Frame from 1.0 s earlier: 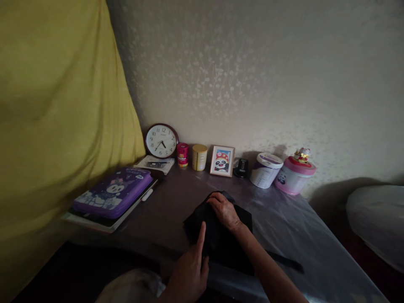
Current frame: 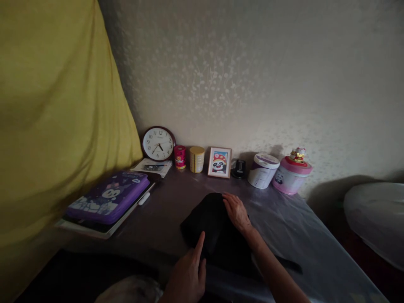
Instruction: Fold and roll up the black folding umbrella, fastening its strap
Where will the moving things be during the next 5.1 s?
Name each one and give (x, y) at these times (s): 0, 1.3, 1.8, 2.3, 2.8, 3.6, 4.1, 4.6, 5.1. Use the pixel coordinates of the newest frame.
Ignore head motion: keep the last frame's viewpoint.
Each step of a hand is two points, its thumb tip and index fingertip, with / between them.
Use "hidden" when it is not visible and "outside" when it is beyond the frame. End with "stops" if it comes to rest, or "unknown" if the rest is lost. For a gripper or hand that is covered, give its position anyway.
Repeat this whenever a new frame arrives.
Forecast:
right hand: (223, 201)/(219, 198) (253, 242)/(243, 236) (246, 236)/(240, 235) (222, 209)/(217, 208) (206, 206)/(201, 206) (204, 213)/(200, 211) (220, 202)/(216, 198) (233, 203)/(228, 199) (254, 235)/(245, 229)

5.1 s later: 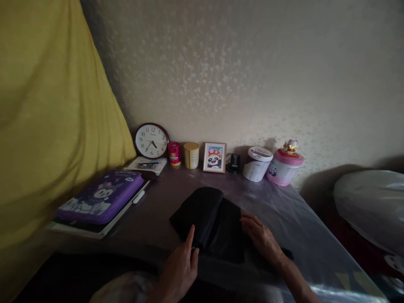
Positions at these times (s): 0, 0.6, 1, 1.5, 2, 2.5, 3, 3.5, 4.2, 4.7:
right hand: (248, 226)/(239, 221) (246, 232)/(236, 229) (236, 216)/(230, 215) (207, 203)/(201, 201) (202, 204)/(198, 202) (194, 213)/(196, 206) (196, 207)/(194, 208) (206, 206)/(202, 204) (242, 212)/(236, 211) (245, 225)/(238, 221)

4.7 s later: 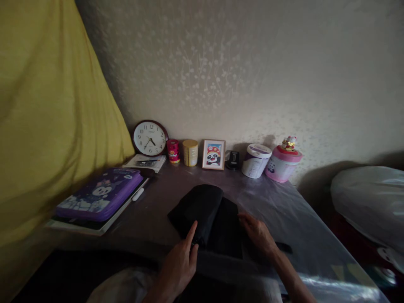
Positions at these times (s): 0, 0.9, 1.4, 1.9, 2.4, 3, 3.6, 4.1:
right hand: (243, 220)/(237, 217) (236, 218)/(231, 214) (222, 200)/(216, 198) (201, 197)/(196, 197) (200, 199)/(195, 199) (213, 204)/(208, 200) (220, 195)/(215, 191) (238, 210)/(232, 208)

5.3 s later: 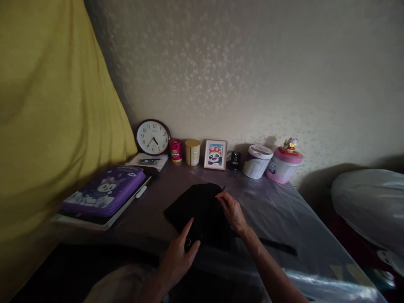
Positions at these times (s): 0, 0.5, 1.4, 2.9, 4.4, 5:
black folding umbrella: (199, 216) (199, 216) (198, 216) (200, 216) (204, 217) (212, 221)
left hand: (197, 239)/(192, 219) (194, 243)/(190, 220) (193, 243)/(195, 220) (195, 243)/(194, 219) (202, 257)/(201, 243) (203, 264)/(205, 253)
right hand: (220, 198)/(217, 198) (205, 193)/(201, 193) (202, 202)/(198, 199) (223, 213)/(219, 208) (211, 209)/(219, 202) (210, 210)/(224, 207)

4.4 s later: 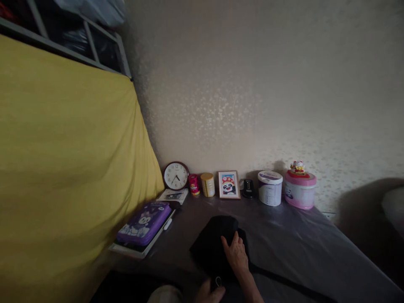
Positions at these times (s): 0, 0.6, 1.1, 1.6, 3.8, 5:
black folding umbrella: (220, 248) (227, 252) (227, 256) (232, 260) (257, 254) (253, 246)
left hand: (220, 291)/(219, 277) (219, 296)/(223, 287) (241, 302)/outside outside/(230, 299) unknown

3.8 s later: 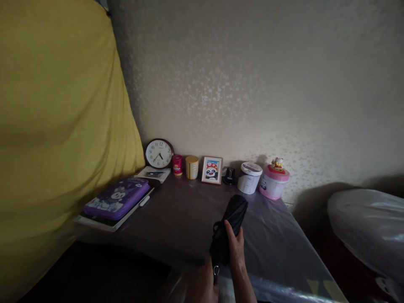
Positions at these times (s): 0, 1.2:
right hand: (226, 222)/(229, 221) (227, 212)/(226, 213)

